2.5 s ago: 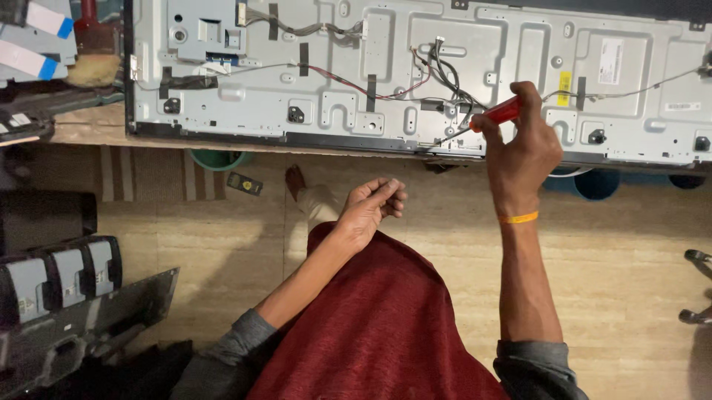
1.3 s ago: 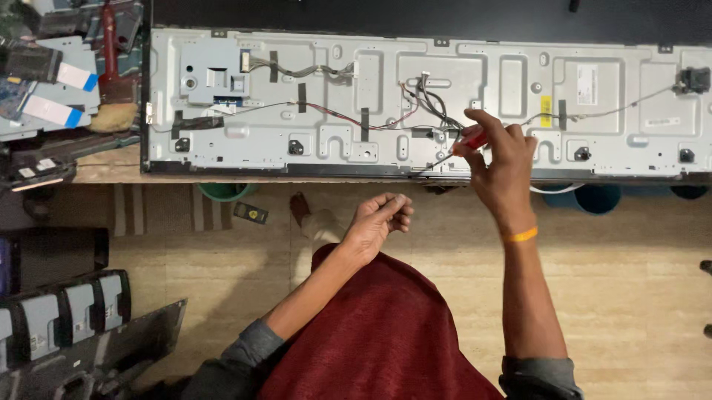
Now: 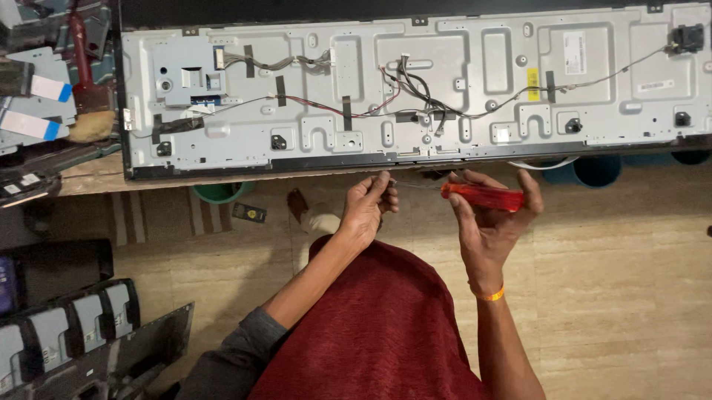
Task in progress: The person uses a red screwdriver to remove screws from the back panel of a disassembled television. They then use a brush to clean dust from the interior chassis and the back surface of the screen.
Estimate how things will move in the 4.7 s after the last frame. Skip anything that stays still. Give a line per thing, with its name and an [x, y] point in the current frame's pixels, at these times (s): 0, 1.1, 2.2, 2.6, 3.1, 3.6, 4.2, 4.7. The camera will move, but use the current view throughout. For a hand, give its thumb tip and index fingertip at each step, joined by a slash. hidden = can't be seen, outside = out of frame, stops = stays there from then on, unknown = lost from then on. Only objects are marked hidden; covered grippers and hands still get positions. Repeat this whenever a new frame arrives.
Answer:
red-handled screwdriver: [465, 193] [459, 124] [466, 124] [471, 127] [471, 127] [465, 131] [470, 128] [497, 171]
left hand: [383, 174]/[392, 184] [382, 181]/[394, 179] [393, 181]/[404, 180] [397, 183]/[410, 182] [399, 180]/[411, 178] [398, 175]/[409, 172] [404, 173]/[414, 171] [396, 163]/[407, 169]
right hand: [456, 197]/[516, 173] [442, 128]/[469, 80] [452, 128]/[487, 82] [455, 123]/[489, 83] [453, 128]/[488, 80] [452, 129]/[479, 84] [463, 125]/[484, 93] [512, 175]/[561, 151]

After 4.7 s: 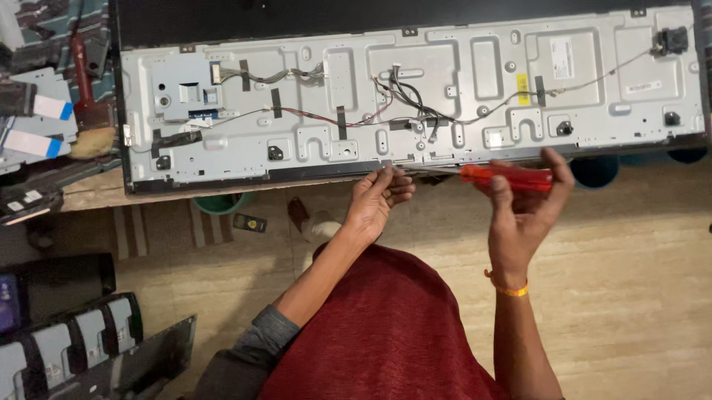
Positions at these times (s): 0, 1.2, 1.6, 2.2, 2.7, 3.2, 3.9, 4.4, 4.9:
red-handled screwdriver: [481, 174] [530, 193] [634, 186] outside outside outside [708, 121] [700, 122] outside
left hand: [386, 168]/[397, 173] [452, 167]/[451, 182] [512, 164]/[520, 187] [521, 187]/[529, 198] [523, 189]/[531, 197] [519, 171]/[539, 179] [522, 180]/[539, 186] stops
right hand: [495, 178]/[542, 153] [539, 200]/[589, 181] [641, 184]/outside [702, 131]/outside [705, 123]/outside [707, 124]/outside [690, 108]/outside [683, 113]/outside [696, 114]/outside

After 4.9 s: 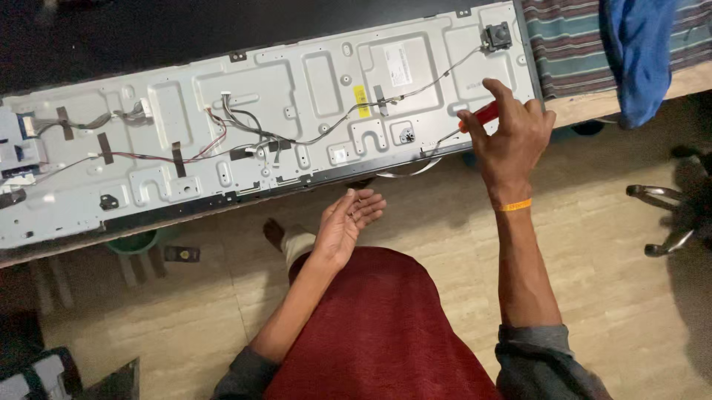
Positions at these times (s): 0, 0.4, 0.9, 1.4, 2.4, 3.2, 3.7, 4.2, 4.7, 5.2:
red-handled screwdriver: [473, 120] [472, 122] [469, 121] [473, 124] [472, 129] [492, 153] [518, 276] [510, 301] [530, 326] [602, 228]
bunch of small screws: [355, 212] [352, 215] [356, 215] [355, 218] [349, 222] [369, 214] [397, 223] [424, 232] [450, 240] hidden
left hand: [350, 191]/[369, 194] [347, 193]/[366, 196] [352, 194]/[371, 197] [351, 195]/[370, 198] [344, 199]/[365, 203] [366, 196]/[386, 198] [433, 206]/[434, 208] [447, 211]/[450, 218] [464, 220]/[465, 230] [461, 214]/[456, 227]
right hand: [455, 112]/[488, 77] [459, 116]/[486, 73] [455, 118]/[481, 71] [460, 123]/[490, 78] [464, 124]/[491, 90] [483, 147]/[533, 128] [539, 280]/[566, 292] [533, 320]/[549, 327] [554, 342]/[575, 358] [602, 223]/[645, 243]

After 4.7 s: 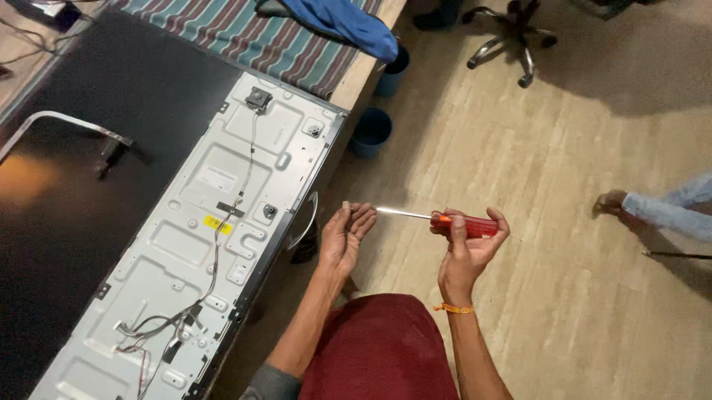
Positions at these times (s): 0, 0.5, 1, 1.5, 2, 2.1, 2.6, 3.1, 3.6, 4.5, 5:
red-handled screwdriver: [442, 222] [406, 118] [369, 81] [372, 114] hidden hidden hidden [418, 278] [405, 254] [367, 93] [377, 206]
bunch of small screws: [353, 226] hidden hidden hidden hidden hidden [321, 252] [325, 261] [335, 257] [324, 259] [324, 257]
left hand: [343, 205]/[354, 208] [342, 202]/[351, 211] [321, 225]/[332, 232] [322, 226]/[333, 233] [315, 241]/[325, 246] [315, 240]/[326, 245] [307, 236]/[328, 229] [306, 244]/[331, 237] [320, 238]/[344, 234] [305, 243]/[327, 236] [307, 240]/[329, 234]
right hand: [460, 216]/[486, 208] [403, 115]/[433, 99] [362, 76]/[382, 54] [370, 114]/[376, 72] [353, 153]/[338, 114] [348, 154]/[336, 116] [344, 167]/[335, 126] [407, 292]/[414, 280] [403, 261]/[402, 247] [341, 110]/[336, 105] [373, 218]/[373, 203]

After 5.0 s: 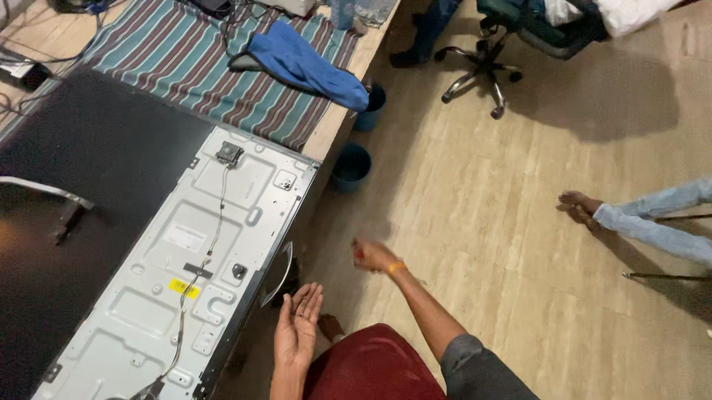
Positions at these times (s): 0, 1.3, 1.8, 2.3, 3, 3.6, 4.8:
red-handled screwdriver: [359, 251] [363, 283] [361, 276] [335, 147] [315, 119] [390, 261] [347, 174]
bunch of small screws: [303, 312] hidden hidden hidden hidden [302, 243] [308, 280]
left hand: [285, 295]/[309, 287] [305, 292]/[307, 283] [298, 283]/[308, 289] [291, 289]/[303, 298] [295, 294]/[308, 300] [281, 229]/[305, 219] [291, 265]/[312, 257]
right hand: [356, 263]/[355, 247] [358, 289]/[356, 279] [357, 283]/[356, 272] [327, 155]/[327, 146] [304, 142]/[300, 135] [379, 263]/[379, 258] [334, 182]/[342, 171]

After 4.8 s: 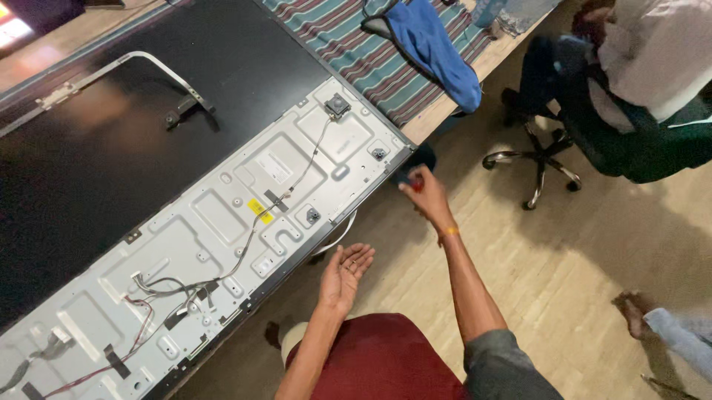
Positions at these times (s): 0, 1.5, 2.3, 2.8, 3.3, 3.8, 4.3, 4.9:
red-handled screwdriver: [418, 184] [401, 255] [385, 257] [386, 259] [389, 258] [386, 258] [376, 255] [385, 260]
bunch of small screws: [349, 268] [351, 259] hidden hidden [352, 271] [342, 284] stops
left hand: [339, 247]/[360, 248] [354, 255]/[360, 240] [346, 249]/[352, 263] [340, 254]/[349, 270] [346, 255]/[357, 257] [333, 265]/[348, 268] [325, 267]/[341, 268] [330, 268]/[346, 272]
right hand: [403, 187]/[414, 180] [390, 247]/[391, 249] [374, 252]/[375, 250] [375, 253]/[376, 250] [378, 254]/[380, 254] [374, 254]/[377, 255] [362, 252]/[365, 251] [372, 254]/[375, 253]

